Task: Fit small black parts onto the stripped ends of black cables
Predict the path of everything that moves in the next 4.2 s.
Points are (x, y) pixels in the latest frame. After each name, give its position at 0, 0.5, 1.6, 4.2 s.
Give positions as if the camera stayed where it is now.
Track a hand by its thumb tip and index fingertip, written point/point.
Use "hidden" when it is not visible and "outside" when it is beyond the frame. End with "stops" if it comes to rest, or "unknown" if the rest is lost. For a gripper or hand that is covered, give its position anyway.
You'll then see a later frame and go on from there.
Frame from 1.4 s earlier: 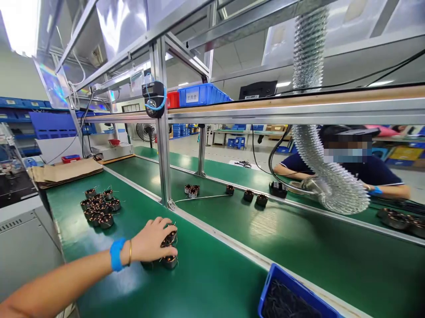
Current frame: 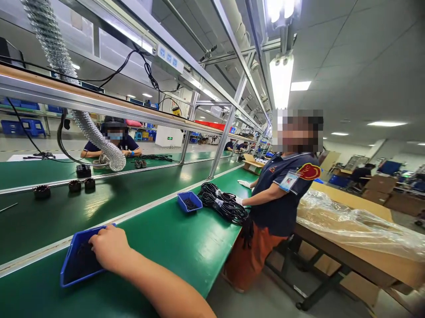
right hand: (92, 250)/(93, 248) (95, 251)/(100, 248) outside outside

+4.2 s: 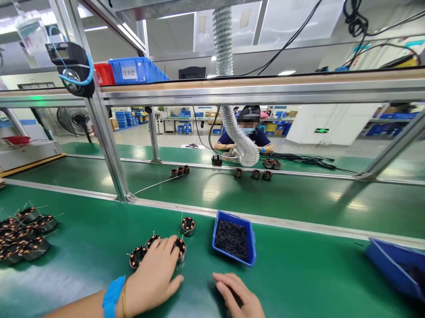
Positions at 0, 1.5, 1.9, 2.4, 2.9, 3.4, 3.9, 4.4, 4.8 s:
copper-wound motor stator: (178, 250) (203, 304) (195, 250) (192, 240) stops
copper-wound motor stator: (153, 243) (153, 243) (153, 243) (171, 261) (195, 302) (197, 305) (196, 305) (184, 268) (171, 240)
copper-wound motor stator: (137, 258) (137, 258) (137, 258) (137, 258) (137, 258) (137, 258) (137, 258) (137, 258) (157, 275)
left hand: (182, 275)/(181, 254) (203, 316)/(199, 301) (193, 268)/(194, 248) (175, 268)/(174, 266) (198, 315)/(189, 304) outside/(189, 309) outside/(191, 308) (183, 284)/(181, 272) (147, 278)/(141, 264)
right hand: (217, 281)/(210, 275) (220, 300)/(210, 297) (236, 276)/(225, 267) (228, 232)/(226, 236) (216, 273)/(215, 275) (213, 291)/(211, 294) (207, 299)/(206, 305) (215, 293)/(206, 279) (232, 236)/(229, 240)

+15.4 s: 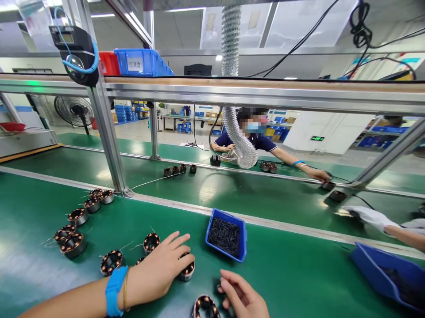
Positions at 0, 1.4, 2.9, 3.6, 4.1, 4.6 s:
copper-wound motor stator: (185, 266) (193, 271) (205, 280) stops
copper-wound motor stator: (141, 263) (141, 263) (164, 257) (186, 254) stops
left hand: (176, 269)/(194, 263) (201, 285)/(195, 264) (169, 270)/(167, 264) (173, 248)/(184, 255) (175, 255)/(186, 256) (175, 254)/(186, 255)

